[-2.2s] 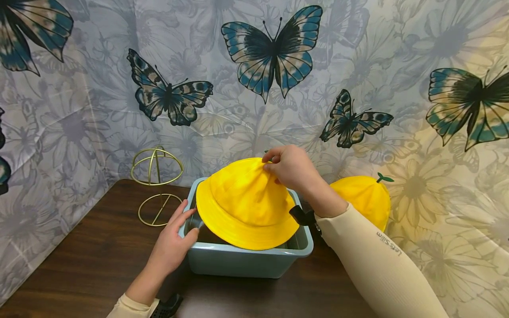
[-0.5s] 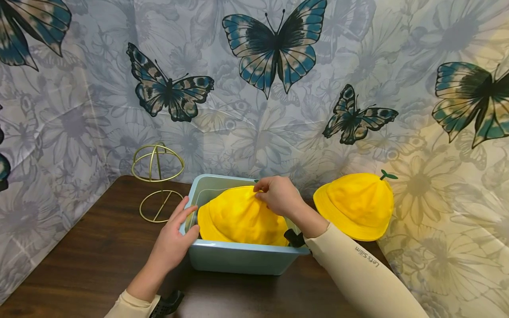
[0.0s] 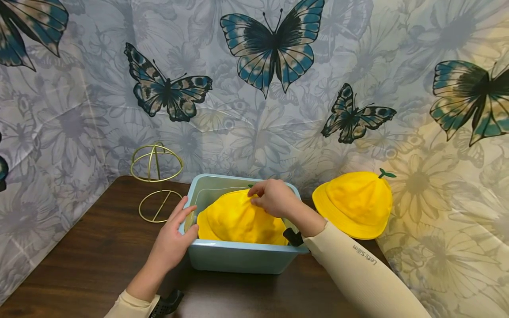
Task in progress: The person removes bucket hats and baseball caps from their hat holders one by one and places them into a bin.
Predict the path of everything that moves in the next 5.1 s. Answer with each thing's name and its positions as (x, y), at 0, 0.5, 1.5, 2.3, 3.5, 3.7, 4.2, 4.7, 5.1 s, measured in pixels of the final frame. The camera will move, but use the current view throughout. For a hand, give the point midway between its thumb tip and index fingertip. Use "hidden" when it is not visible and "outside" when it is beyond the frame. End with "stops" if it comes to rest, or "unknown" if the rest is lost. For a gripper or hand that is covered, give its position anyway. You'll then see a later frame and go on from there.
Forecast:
right hand: (257, 200) (256, 203) (334, 215) (382, 222) (390, 189) (387, 186) (382, 182) (381, 179) (378, 179)

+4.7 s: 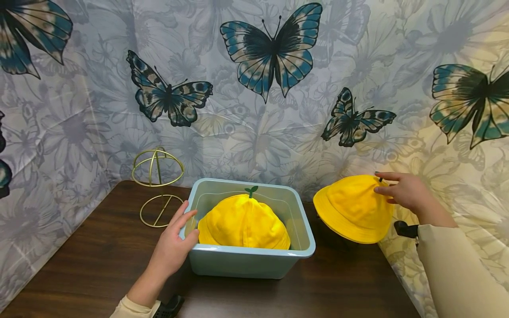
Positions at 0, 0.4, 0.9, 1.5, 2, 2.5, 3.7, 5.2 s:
yellow bucket hat with green sprout: (355, 208) (355, 208) (355, 208) (355, 208) (355, 209) (356, 205) (385, 182) (304, 162)
right hand: (382, 182) (379, 182) (377, 184) (379, 186) (381, 187) (385, 180) (425, 153) (339, 120)

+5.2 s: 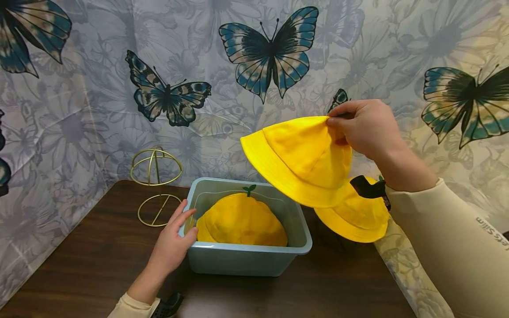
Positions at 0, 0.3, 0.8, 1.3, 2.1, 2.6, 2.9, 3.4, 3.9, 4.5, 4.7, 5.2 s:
yellow bucket hat with green sprout: (302, 160) (282, 166) (271, 170) (259, 181) (250, 196) (251, 202) (249, 204) (247, 208) (243, 214) (242, 217) stops
right hand: (334, 120) (318, 127) (304, 131) (289, 143) (276, 161) (275, 167) (273, 170) (269, 176) (263, 186) (259, 192) (258, 193) (255, 196)

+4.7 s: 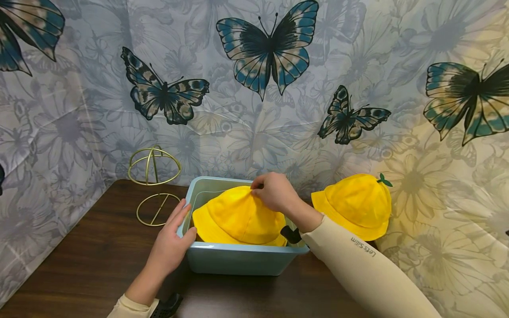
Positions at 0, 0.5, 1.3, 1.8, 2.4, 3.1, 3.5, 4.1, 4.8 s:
right hand: (257, 192) (254, 195) (254, 195) (271, 195) (320, 210) (388, 229) (397, 215) (406, 196) (401, 180)

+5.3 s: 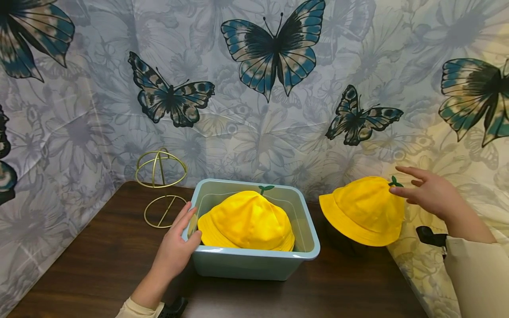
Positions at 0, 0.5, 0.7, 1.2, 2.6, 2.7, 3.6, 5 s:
yellow bucket hat with green sprout: (364, 210) (364, 210) (364, 210) (364, 210) (369, 210) (369, 210) (373, 208) (376, 212)
right hand: (402, 177) (397, 177) (395, 178) (385, 188) (391, 182) (391, 182) (397, 178) (398, 181)

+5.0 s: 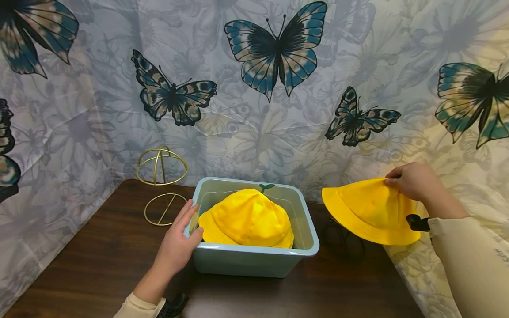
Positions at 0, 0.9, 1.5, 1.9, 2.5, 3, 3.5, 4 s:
yellow bucket hat with green sprout: (374, 210) (369, 213) (368, 215) (369, 215) (377, 210) (381, 208) (385, 210) (385, 203)
right hand: (395, 181) (393, 185) (404, 195) (406, 198) (410, 186) (409, 180) (413, 174) (412, 170)

